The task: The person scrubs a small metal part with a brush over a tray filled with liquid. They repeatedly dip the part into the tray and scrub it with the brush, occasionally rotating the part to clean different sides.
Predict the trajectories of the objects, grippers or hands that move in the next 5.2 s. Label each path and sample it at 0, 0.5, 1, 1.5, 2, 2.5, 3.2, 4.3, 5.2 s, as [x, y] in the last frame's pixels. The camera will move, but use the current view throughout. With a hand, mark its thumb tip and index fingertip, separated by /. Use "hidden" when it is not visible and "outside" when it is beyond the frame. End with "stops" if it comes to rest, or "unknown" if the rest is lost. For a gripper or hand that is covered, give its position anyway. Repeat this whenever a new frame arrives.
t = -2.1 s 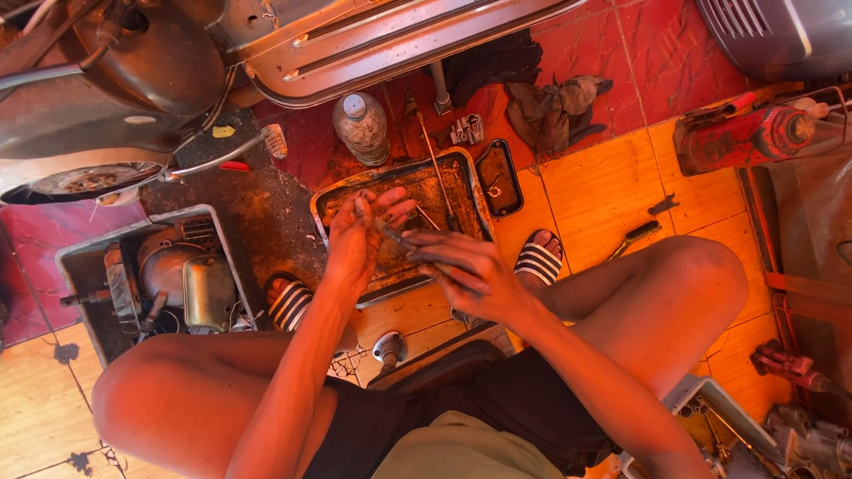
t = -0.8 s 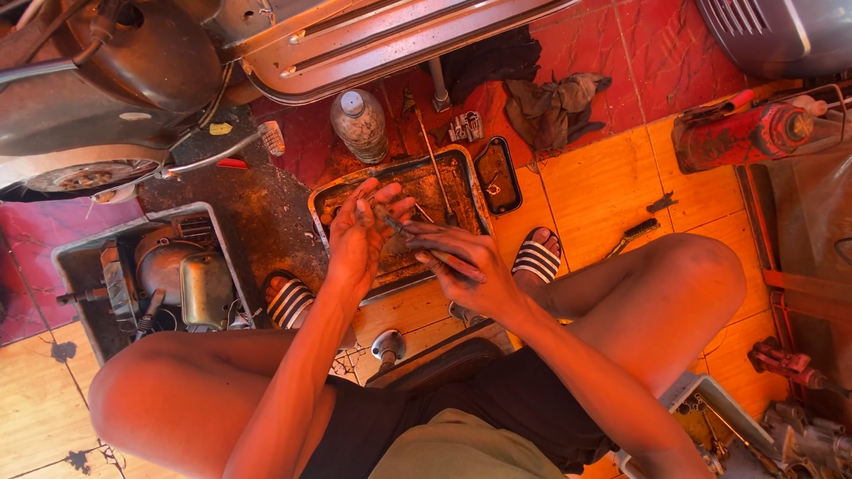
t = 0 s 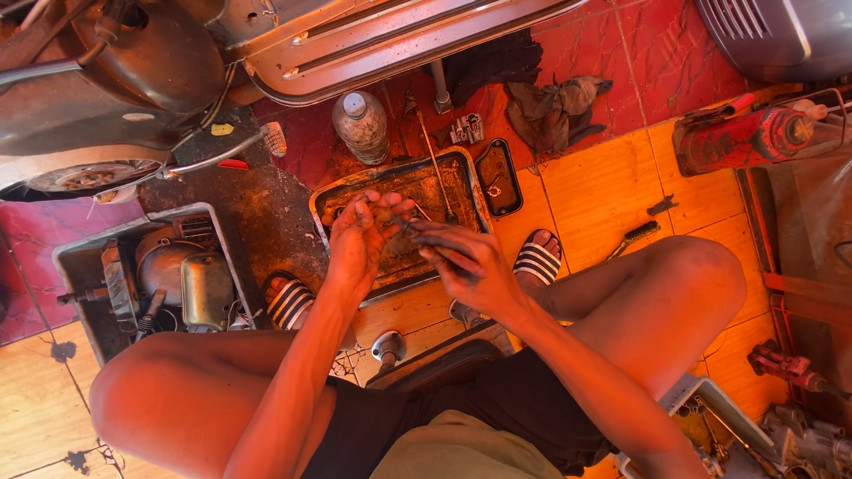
left hand: [358, 201]/[381, 194] [358, 200]/[383, 193] [362, 200]/[383, 192] [361, 201]/[382, 185] [360, 202]/[385, 193] [359, 202]/[385, 196] [357, 197]/[374, 193] [363, 202]/[382, 193] [381, 209]/[384, 196]
right hand: [419, 252]/[412, 245] [411, 253]/[407, 243] [410, 263]/[406, 252] [414, 252]/[410, 242] [421, 242]/[417, 231] [420, 243]/[416, 234] [422, 242]/[416, 231] [422, 248]/[415, 240] [426, 236]/[421, 223]

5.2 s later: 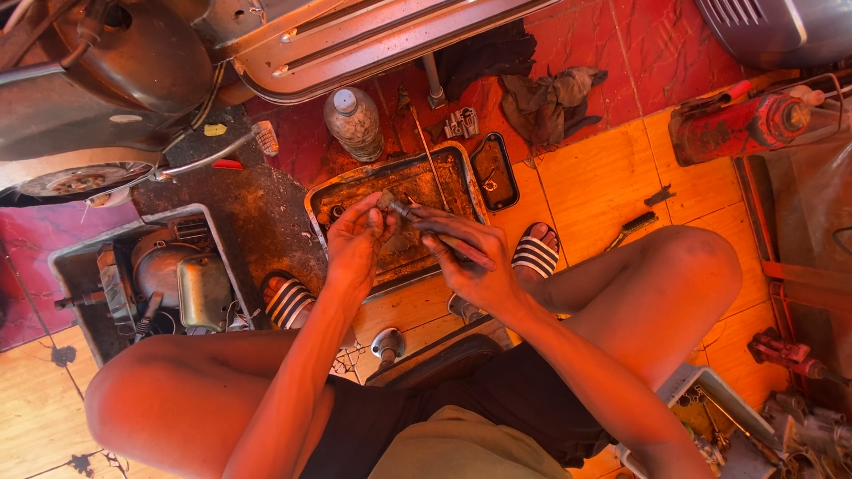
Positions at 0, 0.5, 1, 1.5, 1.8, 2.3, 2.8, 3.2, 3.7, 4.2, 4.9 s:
paintbrush with reddish handle: [430, 232] [423, 246] [423, 251] [430, 249] [425, 247] [404, 267] [407, 265] [407, 263] [404, 264] [415, 254] [426, 245]
small metal part: [378, 208] [367, 207] [364, 207] [371, 207] [369, 207] [365, 211] [364, 215] [362, 215] [355, 216] [368, 211] [377, 209]
left hand: [375, 210]/[378, 196] [356, 202]/[368, 192] [355, 202]/[367, 194] [370, 208]/[372, 196] [364, 203]/[371, 190] [358, 208]/[373, 196] [352, 207]/[377, 198] [348, 208]/[370, 208] [339, 209]/[363, 202] [358, 209]/[377, 199] [372, 214]/[369, 198]
right hand: [418, 235]/[413, 222] [410, 247]/[403, 238] [409, 258]/[403, 248] [418, 249]/[406, 244] [411, 255]/[405, 248] [403, 283]/[388, 256] [405, 283]/[387, 258] [407, 275]/[392, 255] [404, 279]/[387, 259] [405, 262]/[398, 251] [415, 251]/[408, 244]

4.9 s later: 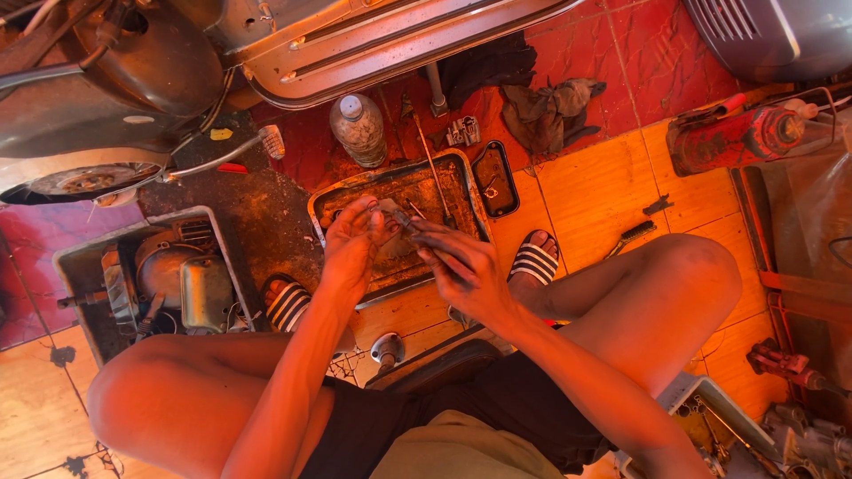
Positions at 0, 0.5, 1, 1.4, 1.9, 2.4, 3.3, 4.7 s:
paintbrush with reddish handle: [429, 243] [425, 253] [415, 257] [419, 256] [426, 243] [426, 247] [426, 249] [425, 256]
left hand: [374, 215]/[372, 200] [370, 207]/[371, 198] [361, 203]/[362, 201] [360, 205]/[371, 189] [376, 213]/[381, 196] [351, 206]/[390, 203] [356, 206]/[388, 206] [371, 210]/[393, 203]
right hand: [418, 249]/[411, 242] [414, 260]/[408, 250] [405, 267]/[398, 256] [406, 259]/[400, 252] [419, 252]/[411, 247] [421, 249]/[415, 237] [420, 256]/[411, 249] [419, 261]/[412, 255]

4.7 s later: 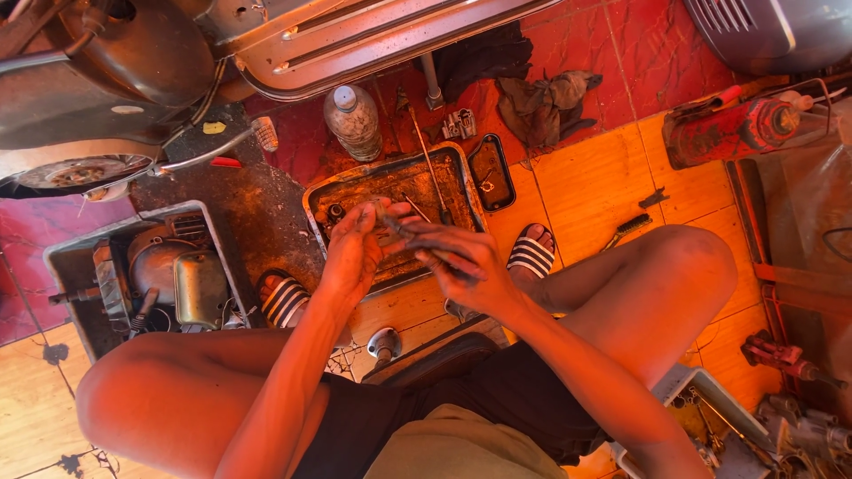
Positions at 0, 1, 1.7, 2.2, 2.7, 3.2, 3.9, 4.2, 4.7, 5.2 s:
paintbrush with reddish handle: [422, 247] [428, 240] [432, 245] [421, 252] [424, 261] [418, 252] [427, 242] [424, 265] [418, 254] [423, 250]
left hand: [368, 203]/[390, 196] [376, 208]/[389, 199] [373, 211]/[377, 201] [373, 210]/[380, 194] [361, 208]/[368, 202] [375, 213]/[387, 200] [368, 207]/[386, 195] [365, 206]/[381, 194] stops
right hand: [416, 253]/[409, 247] [419, 245]/[411, 241] [419, 251]/[412, 246] [413, 262]/[405, 256] [416, 263]/[407, 260] [410, 260]/[400, 255] [417, 252]/[407, 246] [421, 270]/[406, 263] [423, 267]/[407, 256] [420, 259]/[403, 251]

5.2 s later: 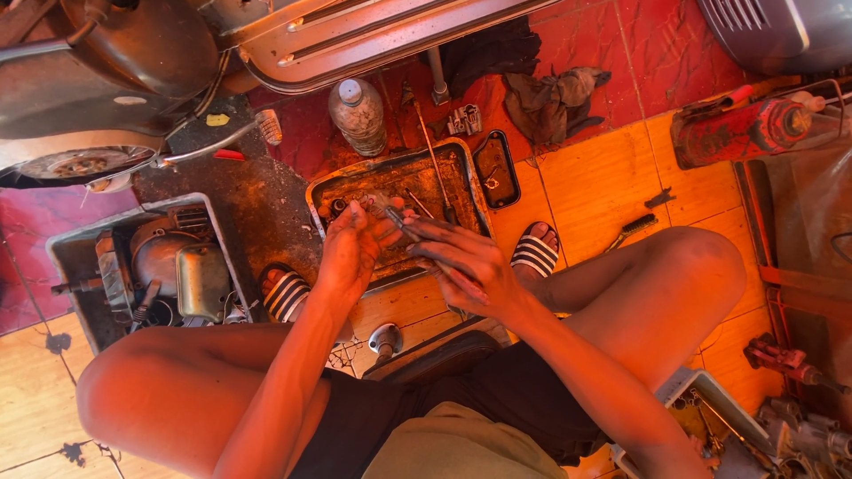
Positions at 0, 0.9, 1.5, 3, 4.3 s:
paintbrush with reddish handle: [427, 249] [426, 254] [405, 254] [412, 285] [414, 260]
small metal part: [365, 209] [334, 202] [318, 211] [345, 212] [365, 219]
left hand: [355, 202]/[380, 195] [332, 195]/[342, 186] [301, 206]/[340, 192] [338, 213]/[359, 197] [360, 219]/[379, 206]
right hand: [425, 258]/[407, 250] [407, 258]/[397, 240] [408, 261]/[387, 248] [418, 293]/[394, 273] [412, 279]/[399, 264]

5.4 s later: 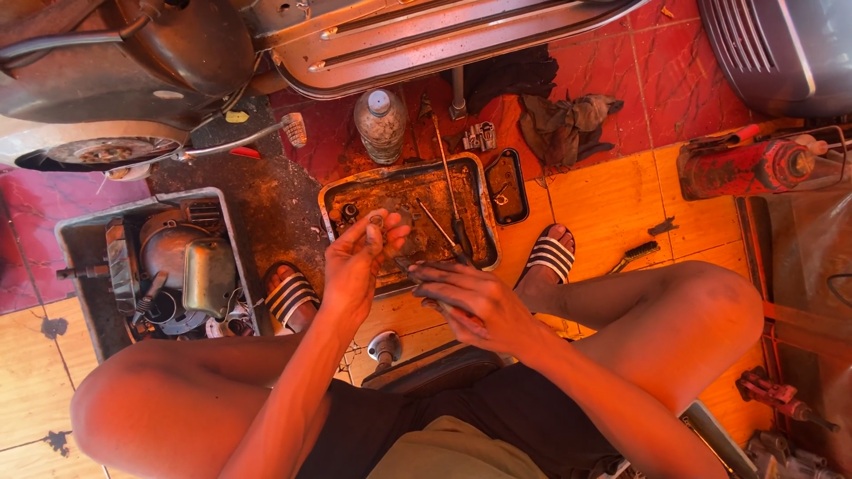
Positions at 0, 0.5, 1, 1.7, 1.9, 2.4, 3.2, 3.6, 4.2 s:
paintbrush with reddish handle: [434, 286] [478, 248] [476, 240] [444, 239] [454, 234] [454, 251] [456, 246] [456, 245] [461, 250]
small metal part: [378, 226] [395, 235] [398, 240] [390, 240] [387, 234] [377, 231] [387, 236] [383, 237] [375, 232]
left hand: [374, 227]/[384, 211] [392, 239]/[395, 222] [390, 241]/[396, 230] [382, 238]/[393, 226] [379, 230]/[395, 218] [371, 226]/[380, 214] [384, 233]/[388, 218] [385, 235]/[384, 218] [379, 229]/[375, 216]
right hand: [439, 306]/[419, 289] [461, 247]/[454, 241] [458, 233]/[458, 233] [426, 232]/[431, 233] [441, 225]/[439, 227] [441, 246]/[442, 242] [439, 238]/[442, 242] [445, 239]/[444, 243] [447, 244]/[445, 243]

